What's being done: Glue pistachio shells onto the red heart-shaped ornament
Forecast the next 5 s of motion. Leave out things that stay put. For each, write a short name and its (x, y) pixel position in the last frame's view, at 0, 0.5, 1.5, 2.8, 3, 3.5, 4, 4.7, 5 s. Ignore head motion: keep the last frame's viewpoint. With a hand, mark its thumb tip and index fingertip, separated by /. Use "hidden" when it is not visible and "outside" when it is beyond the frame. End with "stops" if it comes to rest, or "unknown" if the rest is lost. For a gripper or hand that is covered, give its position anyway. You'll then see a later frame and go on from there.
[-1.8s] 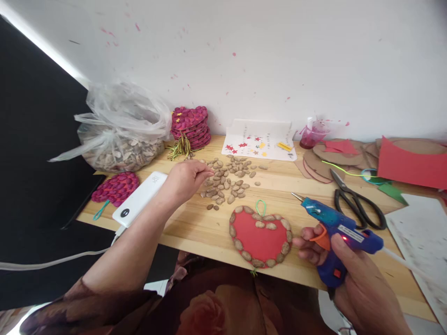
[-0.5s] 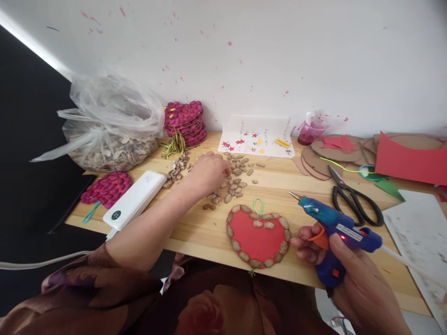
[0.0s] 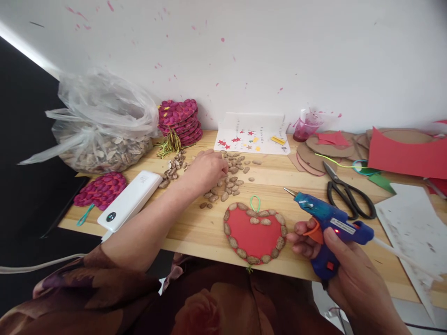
blue hot glue gun: (331, 224) (339, 225) (383, 297) (374, 312) (370, 307) (368, 304) (368, 302) (360, 302) (360, 306)
pistachio shell: hidden hidden (266, 234) (270, 249) (270, 249) (268, 249) (268, 250) (266, 245) (266, 243)
left hand: (223, 171)/(224, 175) (222, 171)/(224, 177) (271, 242)/(257, 229) (278, 262)/(263, 245) (278, 259)/(263, 243) (274, 259)/(262, 243) (274, 259)/(260, 244) (270, 254)/(258, 241) (271, 252)/(256, 237)
right hand: (320, 226)/(309, 225) (328, 228)/(314, 228) (375, 315)/(322, 295) (356, 331)/(320, 320) (351, 324)/(317, 315) (347, 320)/(317, 312) (347, 320)/(319, 312) (344, 322)/(315, 314) (343, 328)/(312, 321)

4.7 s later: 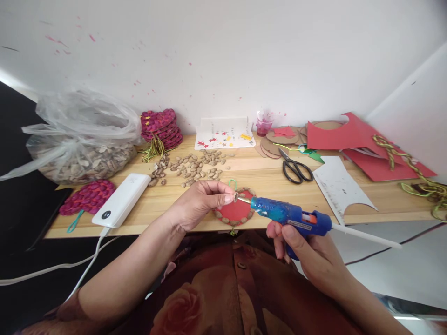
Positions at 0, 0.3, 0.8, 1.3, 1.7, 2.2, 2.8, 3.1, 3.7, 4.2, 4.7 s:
blue hot glue gun: (291, 216) (291, 217) (291, 217) (290, 217) (290, 216) (294, 197) (287, 190) (287, 185) stops
pistachio shell: (235, 196) (235, 195) (236, 195) (237, 195) (236, 195) (223, 194) (226, 205) hidden hidden hidden hidden
left hand: (237, 198)/(232, 198) (237, 196)/(230, 196) (237, 196)/(231, 196) (237, 196)/(231, 198) (238, 197)/(231, 198) (226, 195)/(221, 194) (227, 202)/(224, 205) (239, 184)/(239, 191) (247, 185)/(241, 190) (247, 185)/(241, 190) (243, 181)/(242, 186)
right hand: (283, 228)/(271, 235) (282, 230)/(270, 238) (281, 231)/(277, 250) (279, 228)/(269, 239) (279, 228)/(270, 239) (288, 202)/(275, 204) (283, 191)/(271, 192) (287, 181)/(273, 191) stops

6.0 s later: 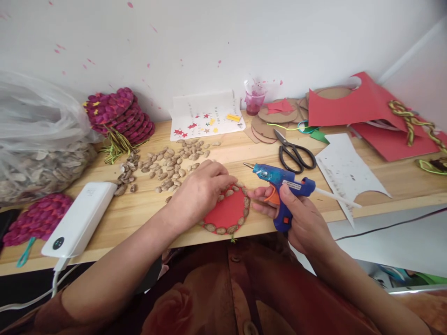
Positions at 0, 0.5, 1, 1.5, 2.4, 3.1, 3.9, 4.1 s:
left hand: (226, 181)/(237, 183) (232, 199)/(238, 189) (232, 198)/(235, 190) (212, 191)/(228, 178) (147, 190)/(155, 182) (173, 184)/(180, 183) unknown

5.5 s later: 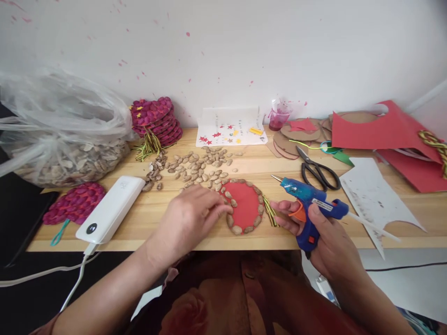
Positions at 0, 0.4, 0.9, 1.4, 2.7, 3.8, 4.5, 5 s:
blue hot glue gun: (313, 201) (314, 200) (313, 199) (313, 198) (321, 222) (343, 263) (340, 262) (339, 258)
red heart-shaped ornament: (242, 207) (246, 209) (248, 217) stops
pistachio shell: hidden hidden hidden hidden (248, 192) (259, 226) stops
left hand: (229, 208)/(225, 209) (225, 190)/(235, 176) (229, 173)/(232, 175) (233, 166)/(232, 170) (254, 195)/(243, 194) (271, 236)/(256, 226) (269, 236)/(255, 227) (267, 236)/(253, 228)
right hand: (309, 202)/(295, 206) (309, 201)/(296, 205) (311, 200)/(293, 207) (312, 200)/(294, 207) (319, 228)/(294, 232) (333, 279)/(306, 283) (328, 277)/(306, 281) (328, 274)/(306, 277)

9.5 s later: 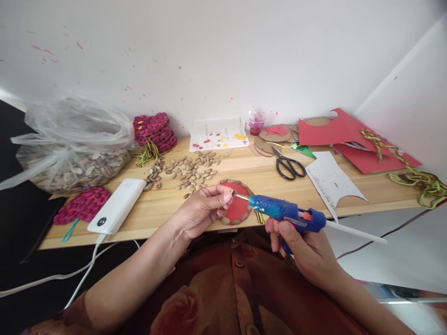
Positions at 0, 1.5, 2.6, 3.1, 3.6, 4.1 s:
blue hot glue gun: (287, 212) (273, 177) stops
pistachio shell: (233, 194) hidden (228, 183) (228, 184) hidden hidden
left hand: (236, 196)/(230, 201) (227, 181)/(229, 185) (222, 180)/(228, 182) (225, 180)/(228, 184) stops
right hand: (279, 222)/(268, 231) (269, 179)/(263, 187) stops

